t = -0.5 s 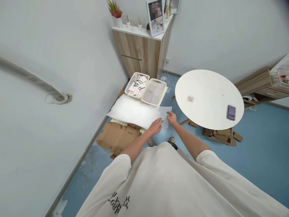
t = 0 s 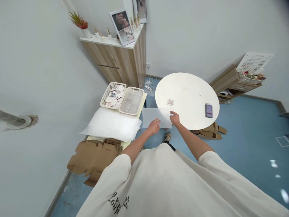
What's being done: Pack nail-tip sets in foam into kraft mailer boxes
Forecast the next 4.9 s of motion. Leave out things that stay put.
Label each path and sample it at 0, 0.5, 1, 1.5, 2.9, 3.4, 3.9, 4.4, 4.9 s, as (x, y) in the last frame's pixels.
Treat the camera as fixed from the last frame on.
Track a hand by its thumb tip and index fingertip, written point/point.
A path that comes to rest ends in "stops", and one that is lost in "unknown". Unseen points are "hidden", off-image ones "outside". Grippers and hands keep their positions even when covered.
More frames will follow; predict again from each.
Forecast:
white foam sheet: (157, 118) (174, 112) (177, 111) (177, 109) (183, 106) stops
small clear nail-tip case: (171, 102) (171, 102) (171, 102) (171, 102) (171, 102) (172, 103) (185, 106) stops
left hand: (159, 126)/(161, 121) (175, 117)/(175, 113) (179, 120)/(178, 117) (178, 119)/(177, 116) (171, 105)/(173, 103) (170, 104)/(173, 102) (183, 108)/(186, 105) stops
right hand: (171, 116)/(170, 111) (187, 110)/(186, 107) (189, 114)/(187, 111) (187, 117)/(184, 113) (186, 116)/(186, 112) (189, 118)/(189, 115) (191, 117)/(188, 114) stops

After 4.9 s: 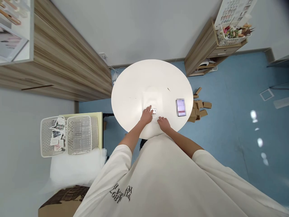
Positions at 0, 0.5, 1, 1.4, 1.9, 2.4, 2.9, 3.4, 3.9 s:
left hand: (151, 116)/(153, 113) (148, 115)/(151, 112) (149, 119)/(154, 115) (150, 116)/(153, 113) (151, 117)/(152, 113) (152, 125)/(152, 123) (149, 115)/(150, 114) (150, 119)/(151, 111) (151, 119)/(153, 113)
right hand: (160, 124)/(158, 123) (161, 114)/(160, 114) (160, 111)/(160, 112) (160, 118)/(157, 115) (157, 117)/(155, 114) (157, 123)/(155, 122) (155, 114)/(153, 113) (156, 111)/(154, 108) (160, 115)/(163, 113)

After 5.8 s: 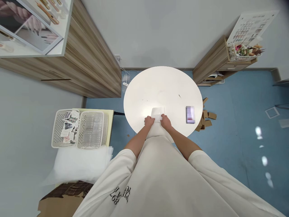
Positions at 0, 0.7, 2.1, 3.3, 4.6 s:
right hand: (162, 121)/(161, 117) (162, 121)/(161, 117) (165, 124)/(162, 123) (167, 125)/(162, 122) (165, 119)/(162, 114)

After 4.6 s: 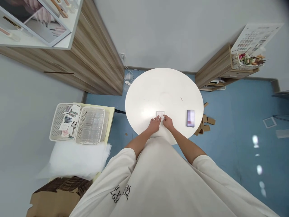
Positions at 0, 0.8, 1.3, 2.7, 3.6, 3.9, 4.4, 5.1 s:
white foam sheet: (160, 115) (138, 110) stops
left hand: (158, 127)/(162, 118) (135, 121)/(139, 112) (137, 120)/(139, 112) (126, 167)/(123, 158) (77, 216)/(73, 213) outside outside outside
right hand: (165, 121)/(163, 115) (143, 119)/(141, 111) (149, 122)/(148, 116) (135, 156)/(133, 150) (80, 205)/(76, 202) (77, 206)/(75, 201) (67, 213)/(69, 206) outside

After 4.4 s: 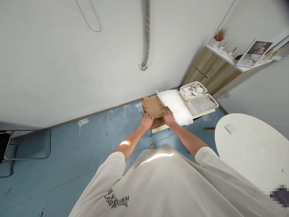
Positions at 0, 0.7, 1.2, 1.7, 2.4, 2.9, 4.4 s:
kraft mailer box: (154, 107) (155, 106) (157, 104) (178, 100) (266, 143) (281, 165) (271, 152)
left hand: (151, 121)/(153, 120) (152, 117)/(155, 112) (155, 116)/(159, 109) (171, 113)/(173, 107) (238, 144)/(238, 139) (250, 163)/(247, 160) (241, 155)/(245, 154)
right hand: (164, 118)/(162, 117) (165, 112)/(160, 109) (167, 109)/(163, 104) (183, 111)/(180, 105) (252, 154)/(248, 146) (261, 176)/(255, 169) (257, 162)/(252, 161)

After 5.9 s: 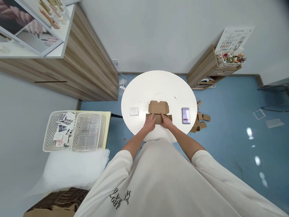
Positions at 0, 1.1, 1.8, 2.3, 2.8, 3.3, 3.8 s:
left hand: (153, 124)/(155, 118) (148, 122)/(149, 115) (152, 126)/(153, 121) (151, 125)/(153, 122) (152, 125)/(155, 114) stops
right hand: (161, 124)/(162, 112) (160, 124)/(163, 112) (160, 125)/(162, 113) (161, 125)/(162, 113) (162, 124)/(163, 114) (170, 125)/(170, 117) (166, 123)/(165, 115)

